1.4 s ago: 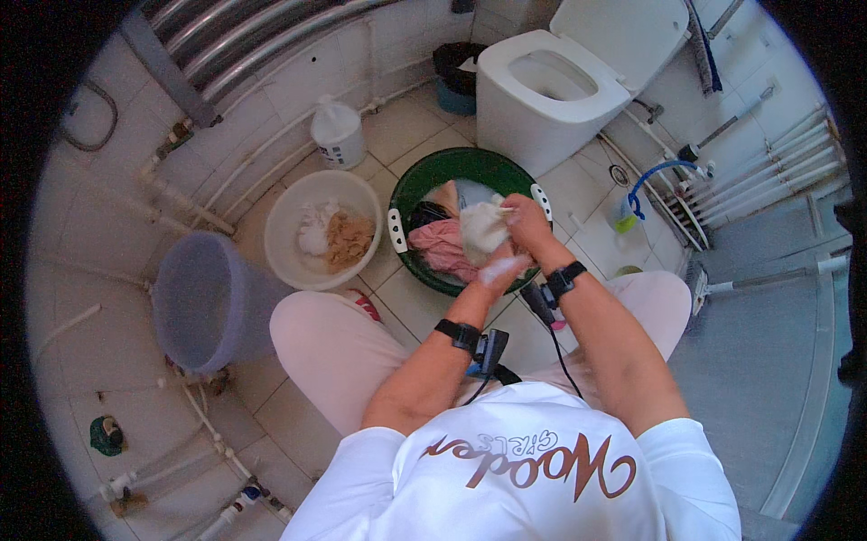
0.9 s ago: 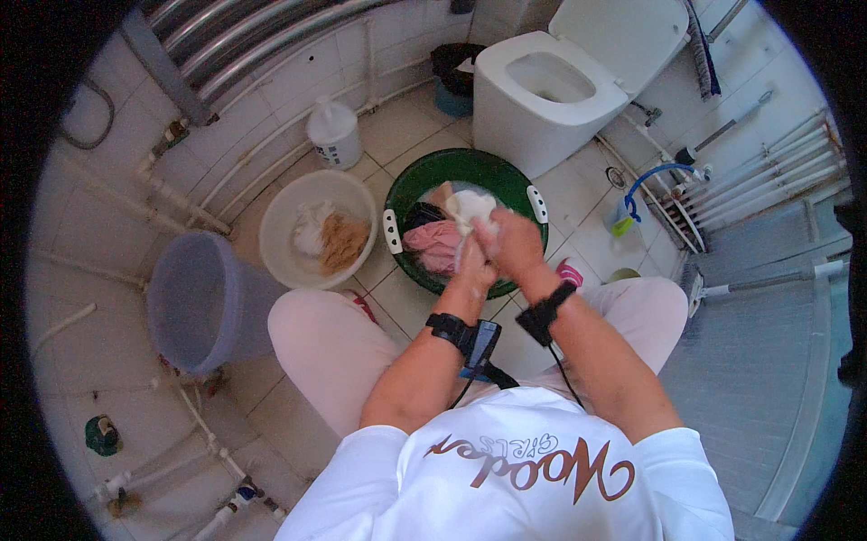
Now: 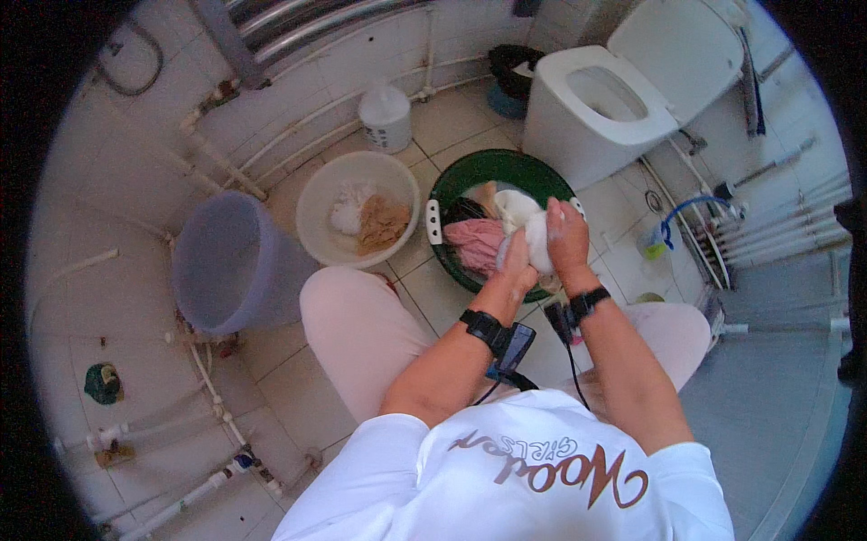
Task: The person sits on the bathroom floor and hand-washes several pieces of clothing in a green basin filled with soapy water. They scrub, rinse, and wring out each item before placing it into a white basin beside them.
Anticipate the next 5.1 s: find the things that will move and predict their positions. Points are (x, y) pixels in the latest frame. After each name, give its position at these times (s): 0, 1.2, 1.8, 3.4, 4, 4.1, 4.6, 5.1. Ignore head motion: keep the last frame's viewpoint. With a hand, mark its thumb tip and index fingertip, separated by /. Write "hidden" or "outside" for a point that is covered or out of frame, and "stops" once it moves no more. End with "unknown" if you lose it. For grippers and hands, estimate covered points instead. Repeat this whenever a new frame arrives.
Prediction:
cream-white garment: (528, 226) (542, 246) (509, 252) (512, 239) (538, 224) (526, 220) (468, 174) (500, 235)
left hand: (527, 219)/(539, 216) (525, 220)/(529, 219) (504, 205)/(518, 219) (516, 218)/(534, 216) (506, 241)/(526, 249) (505, 241)/(524, 250) (440, 207)/(481, 195) (492, 210)/(497, 209)
right hand: (548, 207)/(545, 221) (534, 226)/(548, 227) (518, 234)/(528, 227) (524, 222)/(531, 222) (550, 185)/(555, 194) (529, 180)/(535, 186) (478, 188)/(489, 181) (535, 229)/(537, 220)

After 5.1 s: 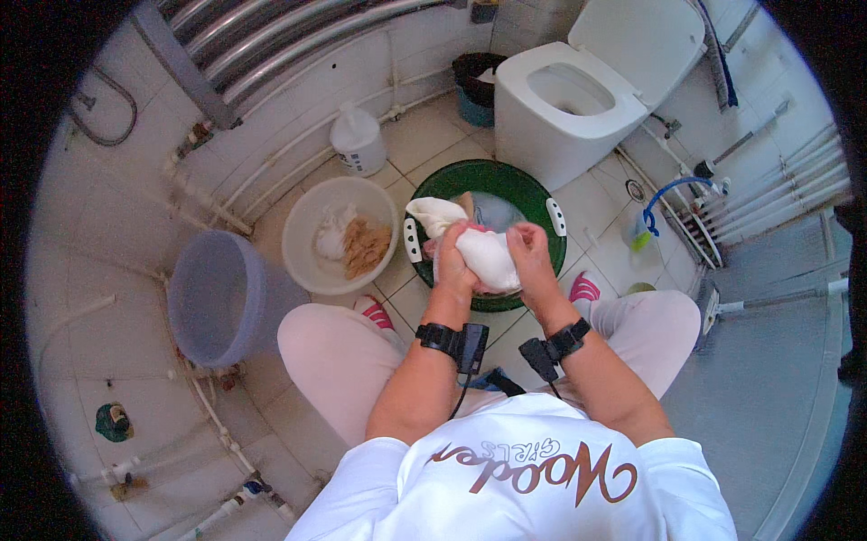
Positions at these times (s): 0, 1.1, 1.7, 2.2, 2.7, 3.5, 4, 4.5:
cream-white garment: (474, 246) (476, 198) (471, 262) (499, 305) (500, 308) (331, 237) stops
left hand: (464, 222)/(469, 220) (499, 203)/(488, 186) (491, 242)/(488, 228) (525, 281)/(522, 269) (518, 285)/(515, 278) (402, 232)/(412, 232) (448, 244)/(453, 243) (480, 250)/(488, 254)
right hand: (507, 236)/(510, 227) (492, 249)/(495, 239) (494, 248)/(509, 215) (507, 231)/(503, 240) (497, 234)/(501, 240) (511, 262)/(523, 252) (499, 268)/(522, 249) (528, 245)/(539, 219)

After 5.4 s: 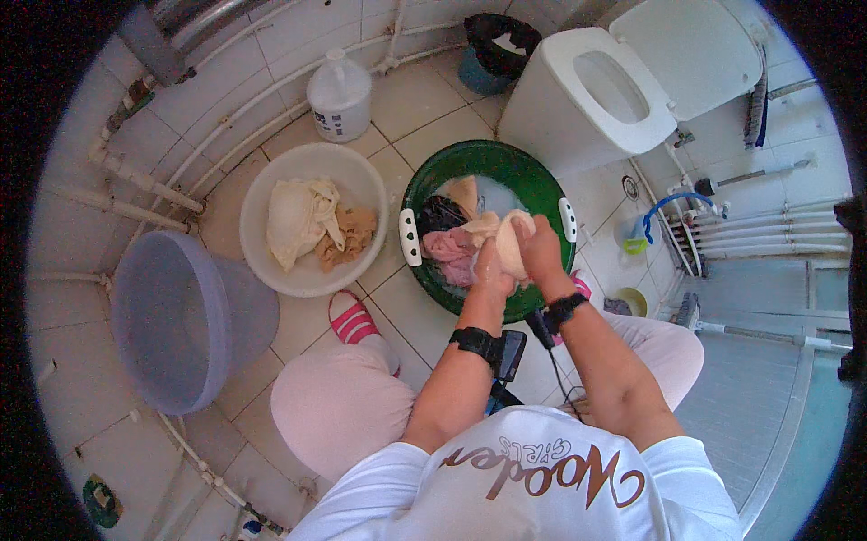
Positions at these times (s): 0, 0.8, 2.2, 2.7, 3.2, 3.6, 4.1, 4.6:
peach bra: (507, 241) (511, 245) (512, 219) (510, 218) (503, 222) (508, 226) (505, 237) (506, 227)
left hand: (493, 228)/(505, 220) (499, 229)/(504, 224) (469, 207)/(474, 192) (466, 207)/(469, 192) (470, 207)/(484, 199) (492, 225)/(502, 220) (487, 225)/(497, 216) (467, 209)/(489, 201)
right hand: (502, 232)/(522, 222) (527, 216)/(520, 217) (545, 234)/(540, 237) (544, 238)/(544, 239) (523, 238)/(524, 222) (510, 211)/(518, 218) (513, 215)/(515, 225) (523, 228)/(515, 217)

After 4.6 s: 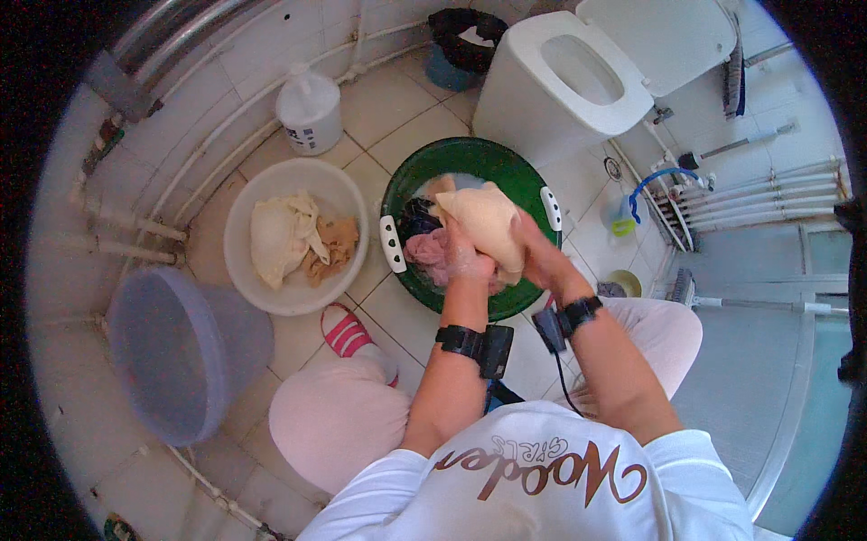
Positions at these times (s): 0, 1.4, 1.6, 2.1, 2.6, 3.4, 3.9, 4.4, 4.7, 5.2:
peach bra: (485, 225) (487, 254) (482, 251) (475, 245) (497, 248) (483, 234) (492, 238) (490, 241) (491, 242) (490, 233)
left hand: (446, 210)/(468, 199) (480, 232)/(497, 227) (484, 227)/(500, 222) (478, 224)/(493, 224) (479, 225)/(496, 222) (483, 228)/(494, 223) (485, 227)/(500, 216) (480, 229)/(499, 221) (480, 227)/(495, 220) (478, 224)/(492, 220)
right hand: (504, 223)/(496, 212) (485, 230)/(492, 235) (491, 225)/(496, 235) (491, 228)/(496, 238) (498, 219)/(504, 229) (486, 241)/(497, 225) (488, 228)/(496, 215) (484, 225)/(499, 218) (489, 222)/(500, 223) (491, 221)/(504, 223)

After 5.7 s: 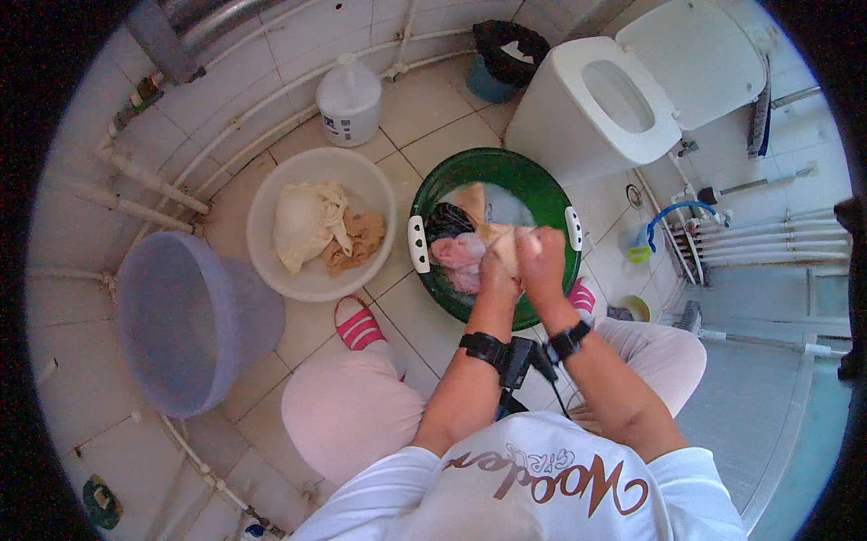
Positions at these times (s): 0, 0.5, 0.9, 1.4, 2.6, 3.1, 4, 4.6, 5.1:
peach bra: (505, 246) (512, 235) (504, 262) (498, 259) (522, 243) (495, 263) (520, 245) (514, 249) (509, 250)
left hand: (504, 236)/(515, 237) (497, 228)/(516, 222) (488, 237)/(505, 230) (480, 233)/(495, 233) (483, 229)/(499, 224) (496, 236)/(511, 234) (519, 238)/(528, 231) (502, 230)/(517, 226) (499, 228)/(514, 226)
right hand: (517, 238)/(526, 235) (510, 247)/(521, 216) (502, 274)/(510, 250) (500, 257)/(510, 236) (530, 239)/(538, 223) (499, 263)/(511, 245) (518, 235)/(530, 225) (510, 235)/(522, 228) (505, 248)/(521, 241)

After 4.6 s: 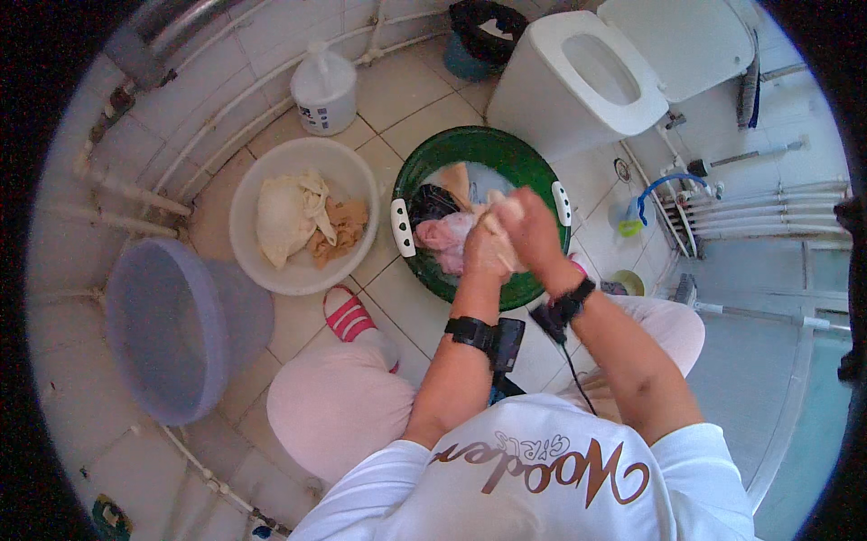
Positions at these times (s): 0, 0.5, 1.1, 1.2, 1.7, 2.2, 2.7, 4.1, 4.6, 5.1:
peach bra: (501, 227) (496, 228) (519, 249) (518, 246) (500, 240) (483, 230) (502, 224) (484, 225) (497, 212) (522, 199)
left hand: (487, 209)/(503, 203) (484, 207)/(500, 204) (494, 198)/(530, 214) (487, 203)/(520, 212) (495, 215)/(513, 214) (481, 219)/(501, 210) (486, 216)/(502, 210) (482, 211)/(506, 198) (503, 214)/(520, 203) (529, 213)/(519, 194)
right hand: (496, 213)/(508, 205) (492, 226)/(508, 218) (505, 249)/(500, 217) (511, 234)/(513, 211) (499, 258)/(506, 242) (492, 232)/(499, 215) (500, 207)/(516, 203) (486, 244)/(490, 223) (507, 222)/(514, 211) (517, 207)/(521, 193)

